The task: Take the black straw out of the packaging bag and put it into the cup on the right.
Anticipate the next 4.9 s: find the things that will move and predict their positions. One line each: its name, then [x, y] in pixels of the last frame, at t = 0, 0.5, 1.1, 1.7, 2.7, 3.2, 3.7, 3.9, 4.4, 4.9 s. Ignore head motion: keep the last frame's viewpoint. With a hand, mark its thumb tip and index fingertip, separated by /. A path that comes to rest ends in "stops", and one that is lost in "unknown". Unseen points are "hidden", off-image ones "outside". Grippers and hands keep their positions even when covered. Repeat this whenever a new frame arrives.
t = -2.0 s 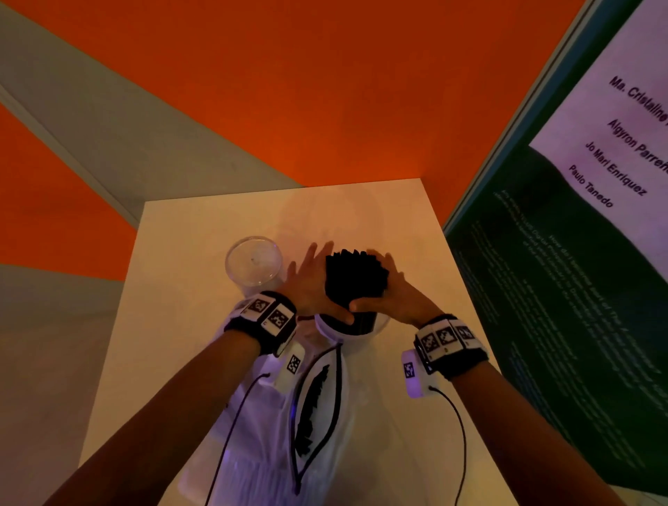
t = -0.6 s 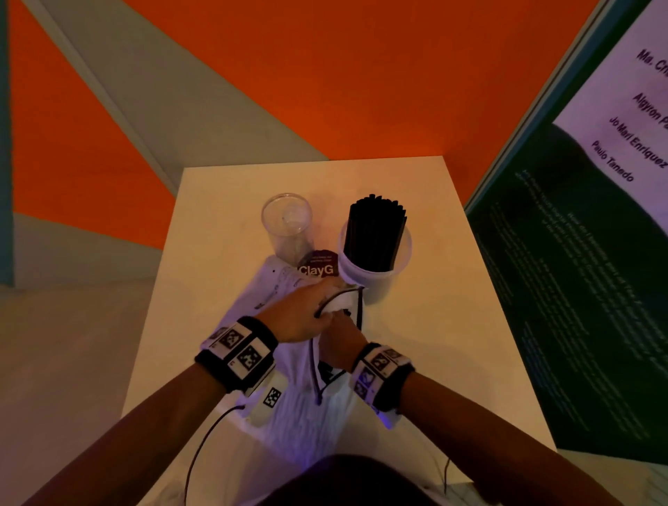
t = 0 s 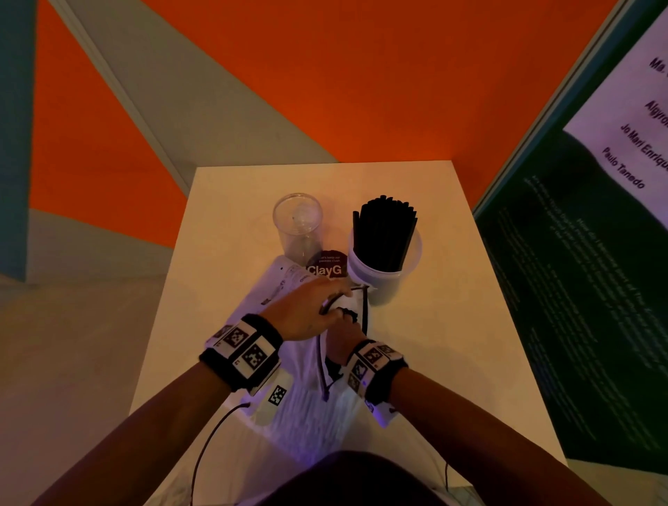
clear plastic zip bag: [296, 365] [303, 362] [311, 355] [311, 355] [299, 359] stops
small bunch of black straws: hidden [375, 308] [370, 279] [419, 195] hidden hidden hidden hidden hidden hidden
small bunch of black straws: hidden hidden hidden hidden hidden hidden hidden hidden [401, 307] [381, 286]
left hand: [343, 310]/[352, 292] [378, 334]/[382, 281] [385, 289]/[383, 292] [377, 267]/[362, 220] [339, 304]/[353, 277] [335, 301]/[349, 275] [336, 301]/[350, 277] [340, 304]/[353, 280] [405, 325]/[409, 292] [398, 293]/[389, 294]
right hand: [329, 330]/[332, 311] [395, 305]/[400, 313] [353, 240]/[348, 252] [431, 148]/[448, 119] [326, 343]/[333, 350] [326, 330]/[327, 310] [332, 346]/[335, 336] [345, 336]/[346, 342] [418, 310]/[433, 316] [360, 242]/[359, 262]

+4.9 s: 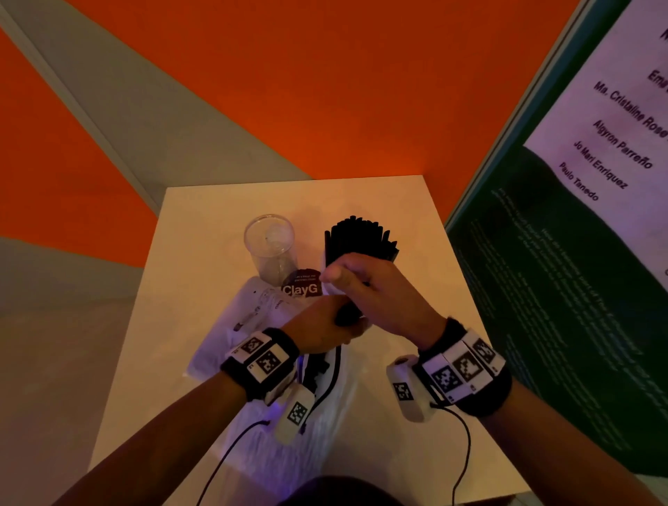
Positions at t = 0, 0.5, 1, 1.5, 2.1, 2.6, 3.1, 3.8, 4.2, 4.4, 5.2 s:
small bunch of black straws: [350, 311] [385, 223] hidden hidden hidden hidden hidden hidden hidden hidden hidden
small bunch of black straws: hidden hidden hidden hidden hidden hidden hidden hidden [331, 343] [354, 332] [344, 269]
left hand: [368, 317]/[361, 316] [371, 265]/[355, 215] [359, 281]/[317, 216] [356, 274]/[352, 224] [366, 253]/[349, 222] [339, 308]/[329, 269] [307, 339]/[323, 311] [315, 343]/[325, 327] [336, 353]/[338, 311] [368, 355]/[366, 310] [365, 292]/[369, 274]
right hand: [324, 272]/[326, 289] [374, 199]/[386, 173] [373, 256]/[394, 215] [354, 270]/[361, 219] [355, 257]/[367, 228] [382, 336]/[384, 326] [302, 358]/[301, 342] [305, 362]/[313, 341] [350, 346]/[357, 356] [374, 325]/[384, 335] [331, 261]/[330, 238]

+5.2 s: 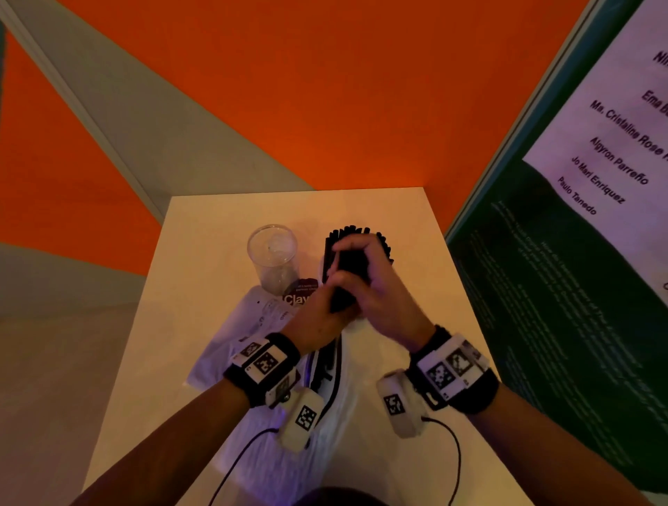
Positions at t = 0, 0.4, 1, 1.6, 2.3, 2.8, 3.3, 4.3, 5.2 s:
small bunch of black straws: [349, 280] [392, 242] hidden hidden hidden hidden hidden hidden hidden
small bunch of black straws: hidden hidden hidden hidden [327, 353] [363, 325] [346, 320] [373, 253] hidden
left hand: [369, 303]/[373, 286] [336, 344]/[332, 299] [320, 329]/[325, 326] [305, 332]/[314, 321] [325, 339]/[328, 327] [365, 337]/[360, 342] [368, 326]/[371, 330] [327, 344]/[335, 309] [306, 335]/[316, 326]
right hand: [336, 272]/[336, 249] [392, 211]/[399, 193] [326, 349]/[321, 359] [301, 371]/[311, 339] [339, 358]/[341, 375] [345, 286]/[369, 301] [330, 278]/[316, 288] [364, 265]/[369, 240] [303, 372]/[310, 346]

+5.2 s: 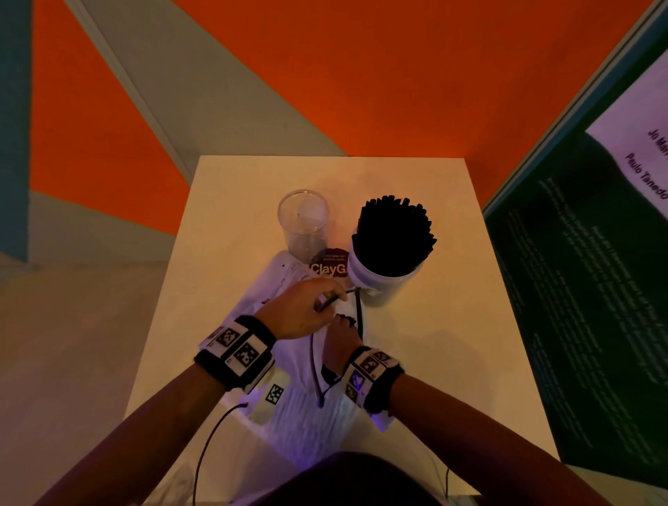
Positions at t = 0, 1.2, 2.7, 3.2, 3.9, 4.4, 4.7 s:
small bunch of black straws: hidden [386, 318] [424, 220] hidden hidden hidden hidden
left hand: [335, 306]/[346, 297] [388, 346]/[390, 307] [354, 320]/[362, 281] [333, 303]/[346, 299] [331, 299]/[346, 297] [339, 305]/[350, 305] [351, 316]/[358, 302]
right hand: [328, 341]/[335, 316] [412, 318]/[417, 324] [415, 213]/[416, 191] [354, 315]/[348, 323] [329, 336]/[337, 312] [329, 326]/[330, 324] [357, 335]/[367, 342]

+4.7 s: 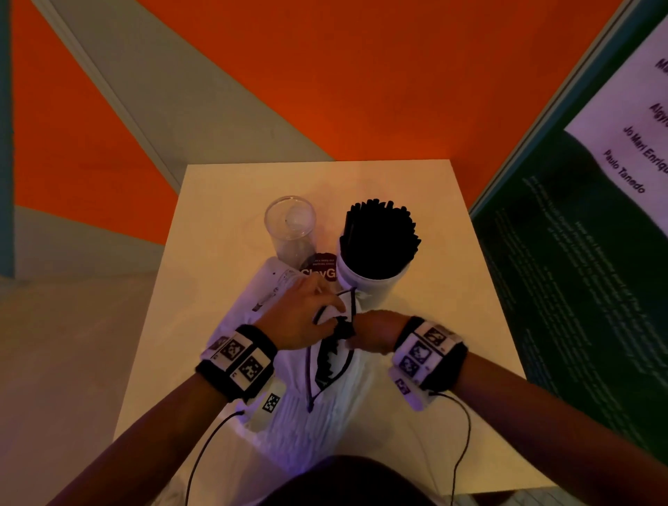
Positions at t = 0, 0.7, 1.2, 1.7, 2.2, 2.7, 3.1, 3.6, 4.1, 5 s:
small bunch of black straws: [343, 330] [366, 303] [356, 261] [414, 221] hidden hidden hidden hidden hidden hidden
small bunch of black straws: hidden hidden hidden hidden hidden hidden hidden [355, 330] [371, 302] [410, 212]
left hand: [339, 320]/[345, 306] [384, 306]/[382, 308] [368, 285]/[367, 265] [344, 311]/[347, 277] [325, 304]/[332, 299] [327, 302]/[331, 296] [326, 308]/[333, 299] [358, 344]/[359, 300] [380, 318]/[381, 316] [363, 282]/[329, 226]
right hand: [346, 338]/[356, 345] [357, 246]/[350, 273] [340, 260]/[334, 240] [404, 209]/[401, 184] [348, 309]/[334, 310] [316, 338]/[322, 321] [318, 343]/[323, 327] [379, 331]/[385, 338] [377, 247]/[357, 265] [395, 205]/[395, 188]

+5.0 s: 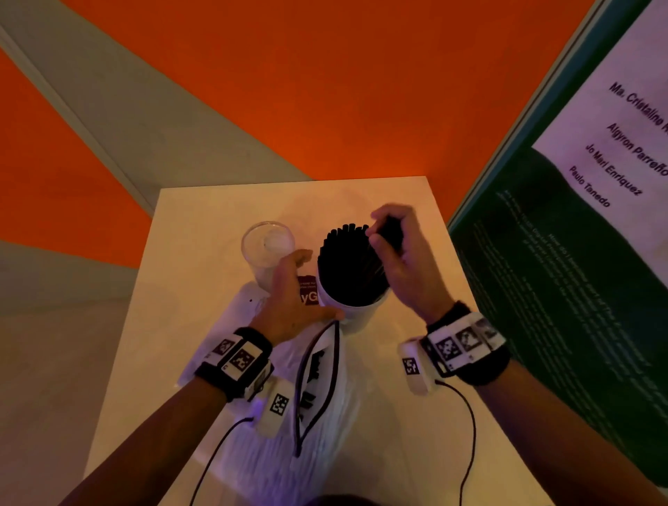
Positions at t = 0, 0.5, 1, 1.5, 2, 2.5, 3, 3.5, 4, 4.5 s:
clear plastic zip bag: [267, 396] [267, 396] [267, 396] [267, 396] [267, 396] [267, 396] [264, 407] [265, 410] [268, 416] [264, 430]
large bundle of black straws: [352, 265] [358, 264] [360, 259] [360, 253] [360, 254] [358, 260] stops
small bunch of black straws: hidden hidden hidden hidden hidden hidden hidden hidden [369, 357] [350, 329]
left hand: [344, 312]/[308, 254] [352, 309]/[327, 232] [343, 284]/[328, 227] [356, 273]/[340, 217] [355, 272]/[325, 210] [325, 360]/[311, 314] [304, 356]/[311, 338] [311, 357]/[318, 340] [371, 383]/[373, 331] [358, 339]/[366, 341]
right hand: [372, 235]/[371, 219] [369, 307]/[395, 237] [364, 288]/[382, 225] [366, 278]/[382, 222] [364, 278]/[386, 227] [356, 383]/[366, 383] [297, 381]/[306, 359] [303, 379]/[304, 375] [387, 369]/[392, 354] [343, 292]/[336, 285]

